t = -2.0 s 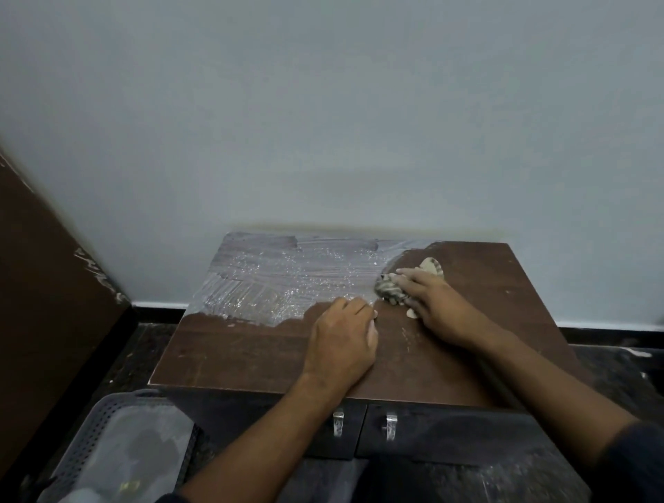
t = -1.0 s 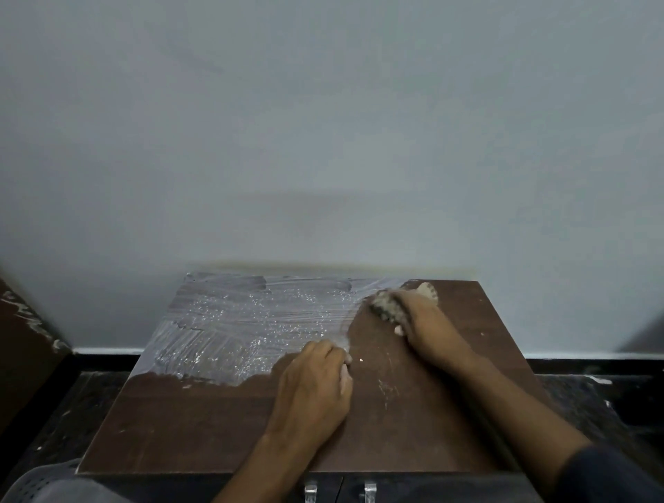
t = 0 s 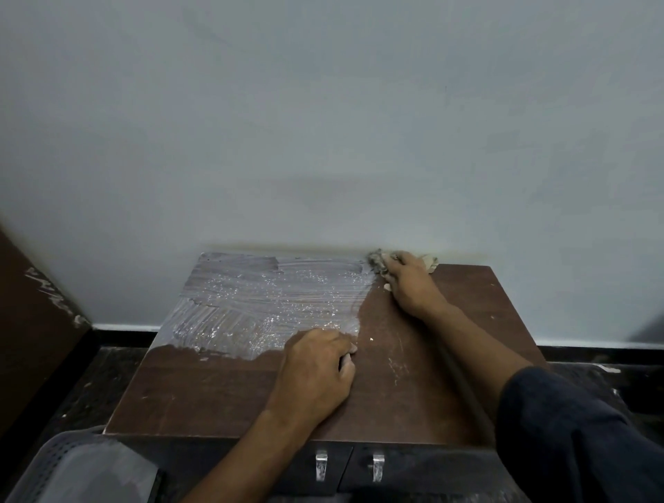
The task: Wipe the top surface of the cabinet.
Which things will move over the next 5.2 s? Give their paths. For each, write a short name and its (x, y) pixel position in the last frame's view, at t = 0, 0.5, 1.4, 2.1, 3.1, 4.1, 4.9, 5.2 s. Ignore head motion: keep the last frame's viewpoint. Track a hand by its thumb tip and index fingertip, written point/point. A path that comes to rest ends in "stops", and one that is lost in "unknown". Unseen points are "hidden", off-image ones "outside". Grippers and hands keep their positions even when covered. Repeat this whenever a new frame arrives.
beige checked cleaning cloth: (389, 263) (372, 324) (482, 281) (354, 342) (353, 369) (201, 344) (183, 372) (157, 314)
left hand: (349, 355)/(357, 349) (341, 343)/(348, 343) (391, 349)/(396, 340) (323, 350)/(330, 341) (272, 353)/(282, 347) (151, 353)/(154, 340) (113, 366)/(125, 347) (97, 370)/(107, 350)
right hand: (389, 278)/(383, 260) (380, 347)/(371, 319) (487, 298)/(485, 274) (348, 368)/(354, 325) (362, 397)/(350, 359) (211, 361)/(191, 325) (201, 382)/(174, 351) (166, 333)/(146, 298)

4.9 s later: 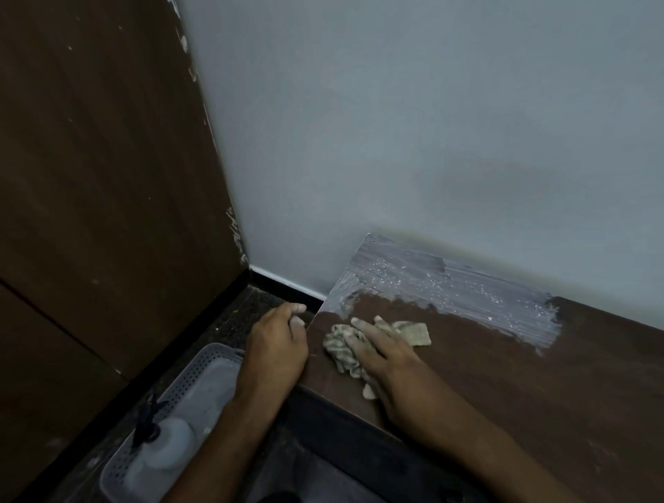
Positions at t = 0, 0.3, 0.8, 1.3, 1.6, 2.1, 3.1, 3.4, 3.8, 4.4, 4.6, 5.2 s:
beige checked cleaning cloth: (351, 347) (327, 281) (319, 302) (296, 368) (304, 330) (327, 321) (356, 309) (344, 294) (398, 302) (510, 322) (516, 318) (561, 300)
left hand: (292, 317)/(301, 302) (281, 315)/(289, 300) (269, 311)/(281, 298) (270, 311)/(283, 305) (270, 308)/(283, 302) (298, 304)/(298, 310) (329, 287)/(334, 280) (313, 279)/(319, 272) (351, 293)/(358, 289) (457, 316)/(462, 306) (481, 323)/(483, 312) (521, 330)/(523, 317)
right hand: (364, 364)/(347, 324) (331, 301)/(322, 263) (323, 318)/(313, 285) (301, 379)/(276, 348) (305, 350)/(294, 316) (321, 341)/(309, 301) (363, 321)/(353, 284) (313, 330)/(307, 288) (364, 329)/(357, 286) (524, 337)/(515, 301) (518, 334)/(515, 300) (565, 316)/(564, 289)

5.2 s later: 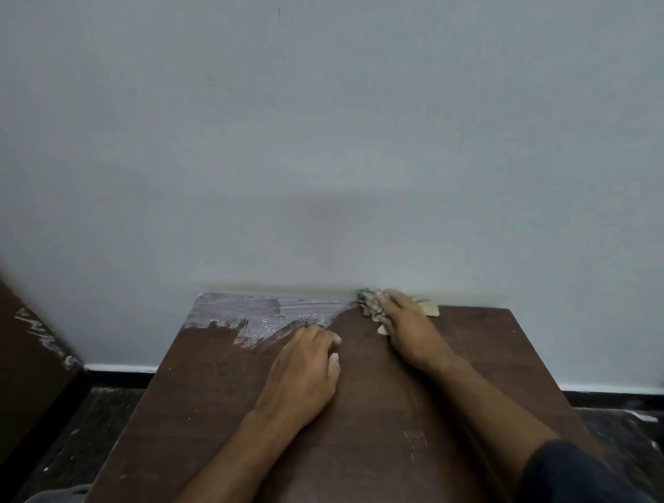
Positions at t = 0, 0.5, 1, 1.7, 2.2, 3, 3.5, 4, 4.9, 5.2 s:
beige checked cleaning cloth: (378, 306) (365, 303) (311, 324) (332, 309) (355, 347) (308, 303) (255, 323) (304, 334) (266, 320) (230, 332)
left hand: (339, 351)/(341, 337) (325, 344)/(324, 332) (303, 341)/(304, 331) (303, 341)/(306, 326) (332, 341)/(334, 325) (255, 345)/(251, 335) (247, 345)/(246, 329) (265, 346)/(266, 328) (235, 346)/(234, 332) (196, 348)/(198, 334)
right hand: (383, 319)/(378, 295) (361, 318)/(366, 300) (312, 339)/(310, 316) (328, 323)/(332, 302) (363, 365)/(357, 332) (312, 318)/(309, 297) (266, 339)/(259, 318) (318, 347)/(306, 319) (270, 337)/(273, 304) (245, 338)/(235, 310)

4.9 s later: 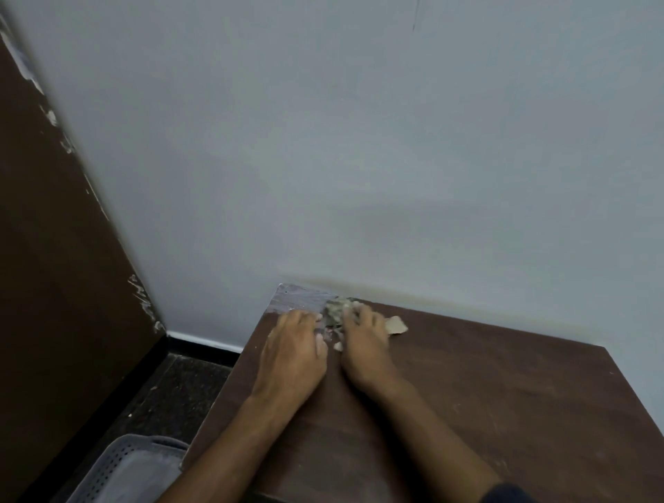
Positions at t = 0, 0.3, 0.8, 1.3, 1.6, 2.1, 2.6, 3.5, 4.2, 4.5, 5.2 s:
beige checked cleaning cloth: (340, 316) (308, 323) (296, 300) (293, 290) (343, 300) (257, 316) (325, 310) (302, 290) (396, 333) (272, 395) (277, 368)
left hand: (318, 336)/(315, 323) (282, 332)/(282, 319) (246, 330)/(246, 309) (254, 324)/(250, 306) (264, 321)/(262, 304) (239, 324)/(244, 312) (263, 318)/(272, 306) (257, 312)/(263, 298) (287, 330)/(296, 324) (250, 339)/(257, 333) (199, 361)/(211, 353)
right hand: (344, 333)/(348, 302) (322, 330)/(313, 302) (304, 315)/(299, 287) (300, 298)/(295, 279) (349, 311)/(348, 287) (259, 324)/(254, 303) (312, 324)/(323, 298) (305, 302)/(305, 281) (401, 356)/(401, 322) (256, 400)/(244, 381) (289, 379)/(276, 348)

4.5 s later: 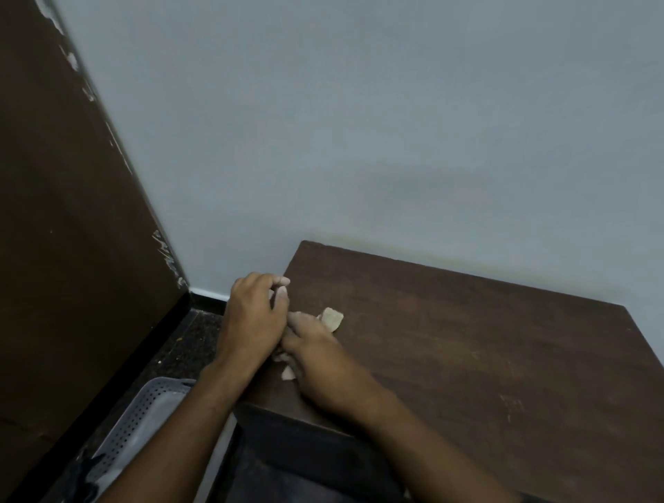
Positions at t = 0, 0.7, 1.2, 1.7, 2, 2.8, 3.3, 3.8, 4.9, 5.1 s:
beige checked cleaning cloth: (303, 338) (306, 315) (294, 328) (338, 268) (251, 373) (322, 301) (304, 394) (533, 462) outside (565, 467)
left hand: (280, 288)/(287, 282) (233, 306)/(243, 300) (230, 315)/(240, 309) (249, 304)/(251, 292) (240, 297)/(242, 288) (256, 319)/(258, 308) (268, 382)/(279, 365) (461, 490)/(470, 470) (506, 495)/(519, 482) outside/(474, 495)
right hand: (288, 342)/(276, 325) (318, 325)/(305, 297) (308, 356)/(293, 313) (341, 282)/(340, 255) (255, 386)/(230, 356) (323, 331)/(320, 293) (327, 429)/(304, 383) (559, 497)/(538, 449) outside outside/(571, 459)

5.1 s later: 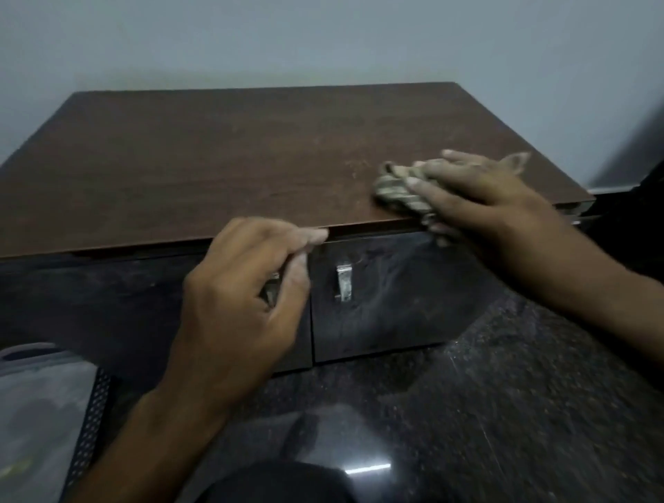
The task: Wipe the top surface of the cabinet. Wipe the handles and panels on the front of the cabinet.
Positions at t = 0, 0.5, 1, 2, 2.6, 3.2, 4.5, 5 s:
beige checked cleaning cloth: (411, 190) (264, 208) (301, 207) (268, 372) (295, 383) (299, 339) (241, 268) (269, 267)
left hand: (295, 251)/(312, 234) (237, 306)/(248, 286) (259, 322)/(272, 317) (253, 327)/(253, 322) (252, 330)/(263, 321) (241, 351)/(254, 334) (208, 299)/(217, 286) (234, 314)/(245, 296)
right hand: (435, 217)/(414, 177) (304, 230)/(268, 191) (350, 224)/(312, 190) (303, 359)/(280, 305) (294, 379)/(311, 392) (319, 285)/(312, 319) (257, 294)/(239, 264) (273, 287)/(271, 270)

